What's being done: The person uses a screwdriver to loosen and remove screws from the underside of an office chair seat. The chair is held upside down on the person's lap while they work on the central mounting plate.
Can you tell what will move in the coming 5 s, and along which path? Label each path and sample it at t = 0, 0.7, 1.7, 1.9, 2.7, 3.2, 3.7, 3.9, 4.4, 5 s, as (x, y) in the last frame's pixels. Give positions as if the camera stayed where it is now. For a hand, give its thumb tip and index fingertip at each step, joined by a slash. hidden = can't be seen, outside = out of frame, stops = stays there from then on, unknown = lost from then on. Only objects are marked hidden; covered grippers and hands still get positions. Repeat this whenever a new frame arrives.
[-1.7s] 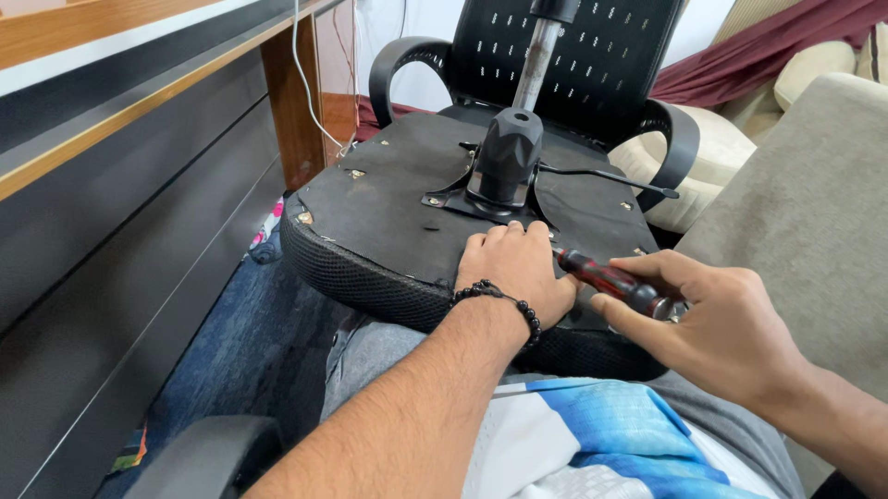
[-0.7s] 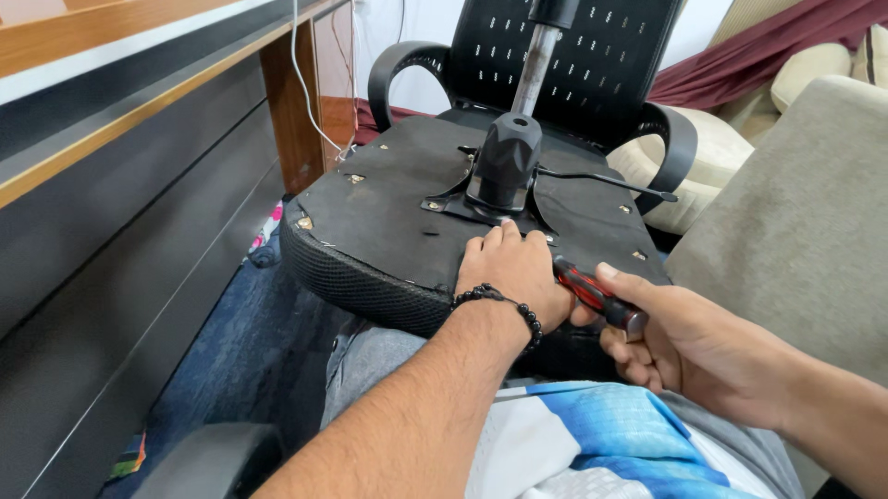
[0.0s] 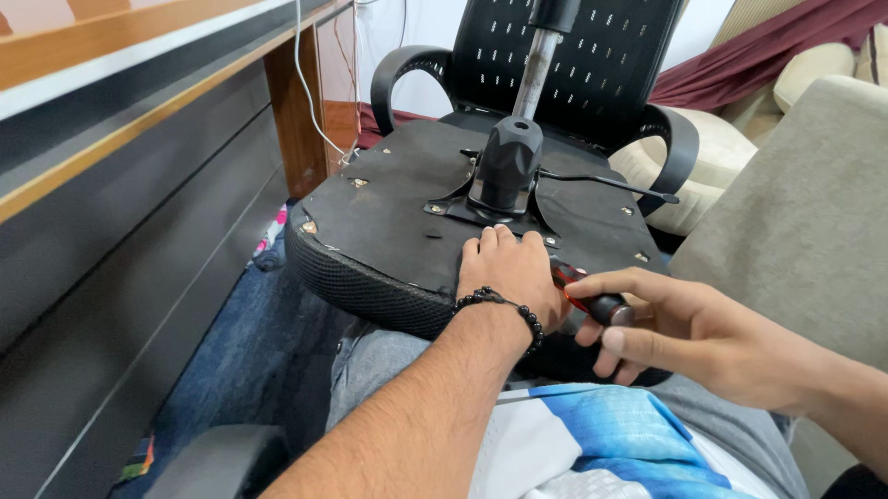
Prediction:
red and black screwdriver: (577, 287) (574, 286) (573, 290) (577, 278) (576, 286) (588, 269) (587, 290) (588, 294) (573, 288) (590, 281)
left hand: (562, 304)/(522, 254) (562, 288)/(525, 254) (575, 274)/(527, 257) (565, 280)/(528, 256) (570, 299)/(529, 258) (568, 276)/(530, 247) (565, 299)/(532, 252) (578, 303)/(539, 259) (554, 299)/(535, 264) (571, 285)/(542, 262)
right hand: (610, 332)/(576, 293) (590, 307)/(592, 312) (602, 336)/(567, 272) (594, 319)/(596, 265) (582, 321)/(590, 268) (591, 310)/(596, 243) (595, 343)/(581, 274) (609, 345)/(576, 270) (573, 337)/(579, 269) (589, 324)/(617, 269)

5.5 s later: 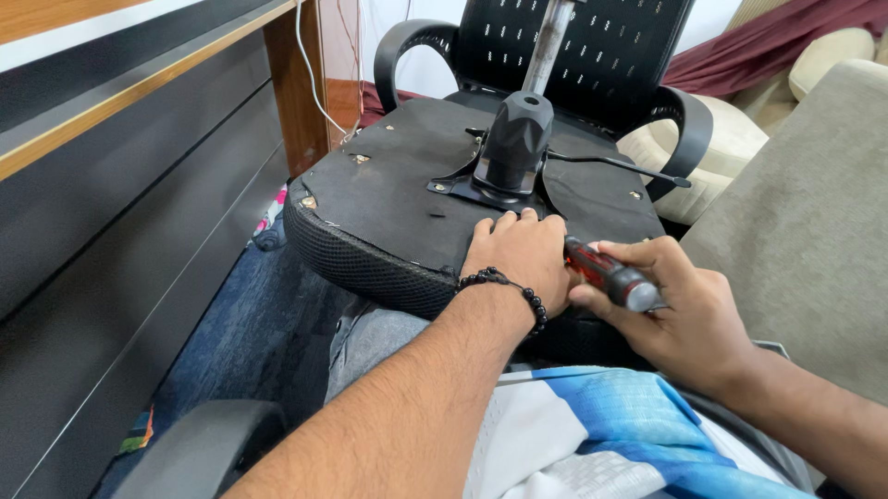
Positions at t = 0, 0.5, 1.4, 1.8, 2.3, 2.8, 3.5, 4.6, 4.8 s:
left hand: (577, 275)/(549, 246) (582, 279)/(543, 237) (574, 269)/(552, 248) (578, 278)/(544, 239) (567, 281)/(543, 240) (576, 283)/(535, 228) (578, 278)/(539, 235) (570, 279)/(547, 242) (577, 274)/(547, 241)
right hand: (582, 299)/(611, 249) (580, 308)/(583, 260) (587, 297)/(622, 251) (599, 314)/(583, 257) (576, 306)/(588, 251) (586, 324)/(587, 262) (581, 303)/(612, 257) (595, 330)/(591, 275) (608, 324)/(584, 264)

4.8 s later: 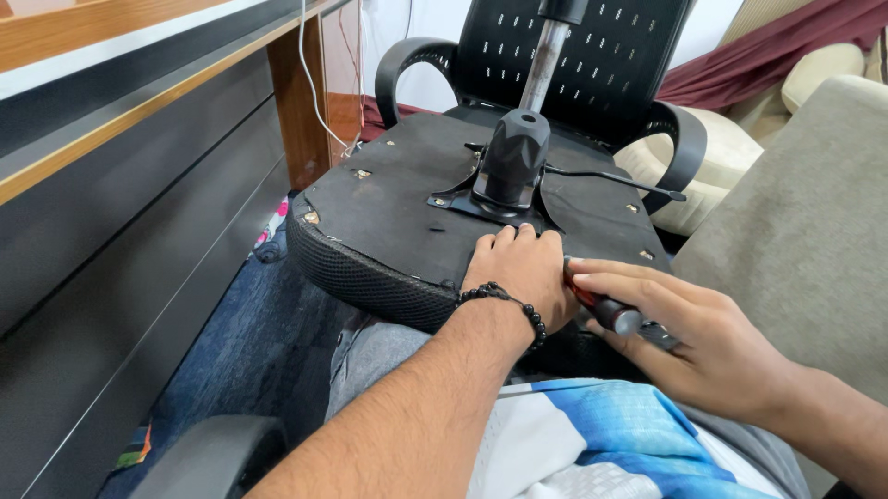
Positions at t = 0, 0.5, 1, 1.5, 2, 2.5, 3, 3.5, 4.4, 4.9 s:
left hand: (575, 287)/(546, 255) (568, 289)/(542, 258) (565, 293)/(543, 257) (569, 285)/(552, 256) (563, 287)/(554, 261) (561, 294)/(547, 264) (557, 292)/(545, 261) (562, 292)/(550, 263) (577, 293)/(554, 267) (571, 288)/(554, 262)
right hand: (606, 337)/(582, 278) (594, 355)/(580, 283) (592, 344)/(584, 272) (592, 324)/(594, 255) (609, 333)/(578, 267) (591, 337)/(604, 284) (607, 324)/(599, 275) (595, 330)/(583, 278) (588, 324)/(608, 280) (596, 310)/(595, 263)

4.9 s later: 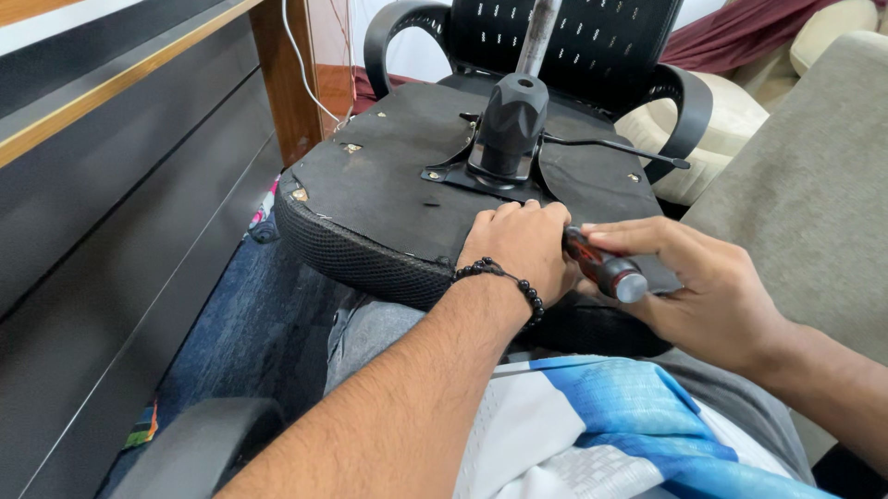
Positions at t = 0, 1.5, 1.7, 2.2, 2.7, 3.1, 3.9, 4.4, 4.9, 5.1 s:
red and black screwdriver: (591, 258) (587, 265) (587, 270) (603, 242) (625, 211) (611, 255) (607, 249) (608, 242) (611, 238) (609, 251)
left hand: (571, 262)/(554, 236) (573, 289)/(552, 235) (579, 276)/(555, 234) (590, 258)/(544, 224) (594, 238)/(540, 219) (588, 257)/(527, 202) (588, 259)/(537, 219) (594, 254)/(535, 219) (604, 257)/(539, 222) (593, 259)/(536, 217)
right hand: (598, 285)/(597, 236) (575, 297)/(584, 250) (587, 310)/(582, 252) (609, 284)/(639, 228) (654, 234)/(675, 190) (616, 305)/(609, 247) (624, 242)/(641, 288) (633, 265)/(631, 247) (626, 255)/(636, 237) (628, 239)/(643, 285)

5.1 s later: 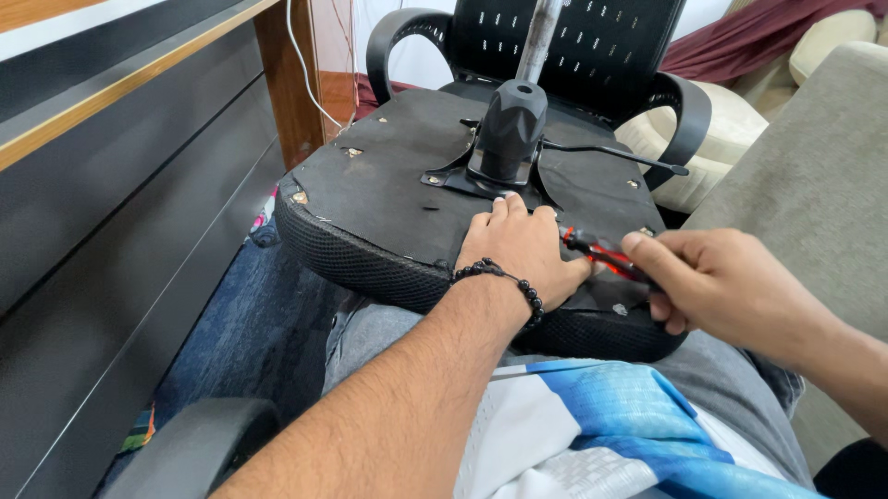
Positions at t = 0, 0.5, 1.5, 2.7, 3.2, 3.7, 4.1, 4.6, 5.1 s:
left hand: (591, 264)/(535, 222) (603, 273)/(535, 226) (606, 270)/(542, 228) (626, 294)/(553, 248) (617, 285)/(540, 228) (614, 285)/(539, 218) (600, 265)/(540, 213) (593, 266)/(541, 219) (593, 270)/(539, 218)
right hand: (626, 244)/(641, 290) (625, 243)/(645, 280) (628, 253)/(650, 276) (620, 287)/(656, 296) (623, 288)/(642, 260) (613, 284)/(625, 260) (630, 265)/(618, 255) (608, 298)/(621, 265) (607, 309)/(624, 281)

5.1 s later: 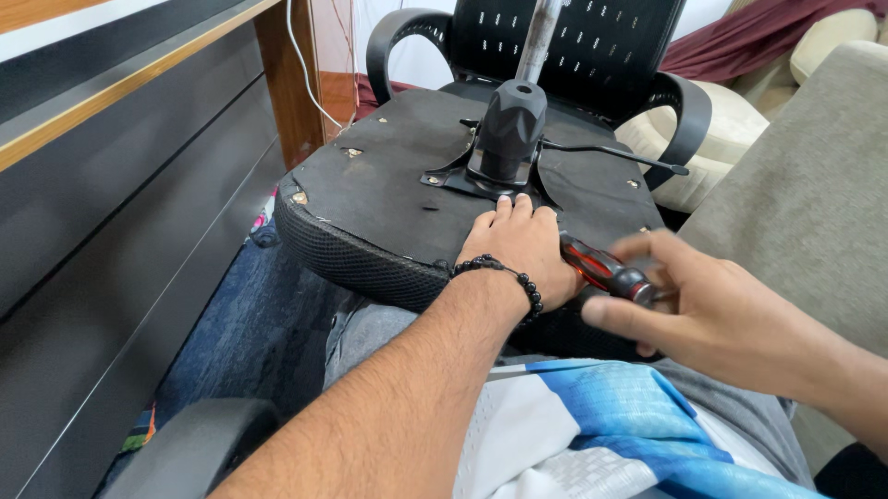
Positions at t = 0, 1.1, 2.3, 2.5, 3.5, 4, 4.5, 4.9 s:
left hand: (593, 270)/(539, 219) (587, 273)/(543, 232) (578, 265)/(547, 231) (570, 269)/(545, 228) (575, 266)/(549, 235) (572, 270)/(546, 233) (572, 265)/(544, 232) (574, 263)/(548, 238)
right hand: (608, 310)/(625, 282) (599, 315)/(602, 242) (584, 303)/(605, 240) (582, 311)/(595, 232) (584, 303)/(595, 228) (582, 299)/(607, 231) (586, 300)/(584, 225) (584, 290)/(624, 242)

